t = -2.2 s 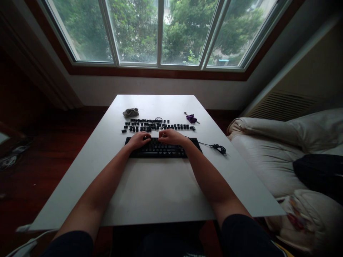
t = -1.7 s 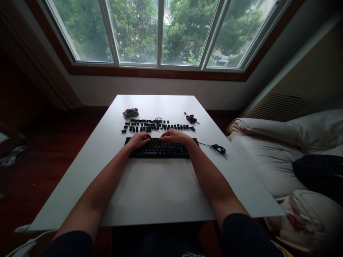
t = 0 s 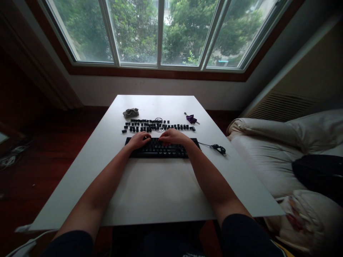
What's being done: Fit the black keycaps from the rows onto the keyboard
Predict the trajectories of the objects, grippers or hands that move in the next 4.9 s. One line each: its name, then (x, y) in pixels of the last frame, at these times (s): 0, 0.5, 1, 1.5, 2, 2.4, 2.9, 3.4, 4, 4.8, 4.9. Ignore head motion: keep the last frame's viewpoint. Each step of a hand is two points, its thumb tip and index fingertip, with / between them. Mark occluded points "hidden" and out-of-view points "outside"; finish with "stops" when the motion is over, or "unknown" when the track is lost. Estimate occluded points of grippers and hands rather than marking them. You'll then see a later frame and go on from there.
right hand: (159, 141)/(159, 142) (162, 134)/(161, 136) (160, 132)/(159, 133) (160, 133)/(158, 133) (160, 136)/(157, 135) (161, 134)/(158, 133) (162, 132)/(160, 133) (161, 134)/(160, 135) stops

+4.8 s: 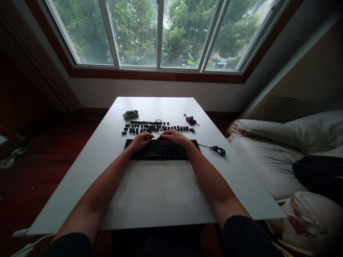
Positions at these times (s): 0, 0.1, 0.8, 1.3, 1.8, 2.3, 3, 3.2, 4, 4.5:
black keycap: (152, 136) (151, 136) (149, 136) (150, 136) (150, 136) (142, 130) hidden hidden hidden hidden
left hand: (151, 140)/(154, 138) (150, 140)/(153, 137) (150, 139)/(151, 136) (150, 140)/(152, 136) (150, 139)/(152, 136) (142, 131)/(143, 127) (155, 133)/(156, 131) (154, 133)/(155, 132) (153, 134)/(155, 133) (154, 138)/(156, 139)
right hand: (161, 137)/(160, 138) (161, 137)/(160, 138) (162, 133)/(161, 134) (162, 130)/(162, 132) (161, 134)/(163, 137) (162, 134)/(164, 136) (162, 133)/(164, 136) (162, 133)/(164, 136) (162, 133)/(164, 136) (164, 131)/(166, 134)

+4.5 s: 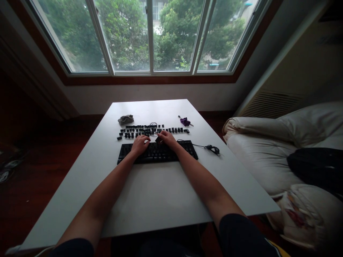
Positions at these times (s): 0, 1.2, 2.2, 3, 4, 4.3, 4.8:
right hand: (157, 134)/(160, 137) (148, 143)/(152, 144) (148, 149)/(150, 151) (151, 139)/(157, 143) (156, 135)/(161, 140) (154, 135)/(159, 140) (152, 135)/(157, 140)

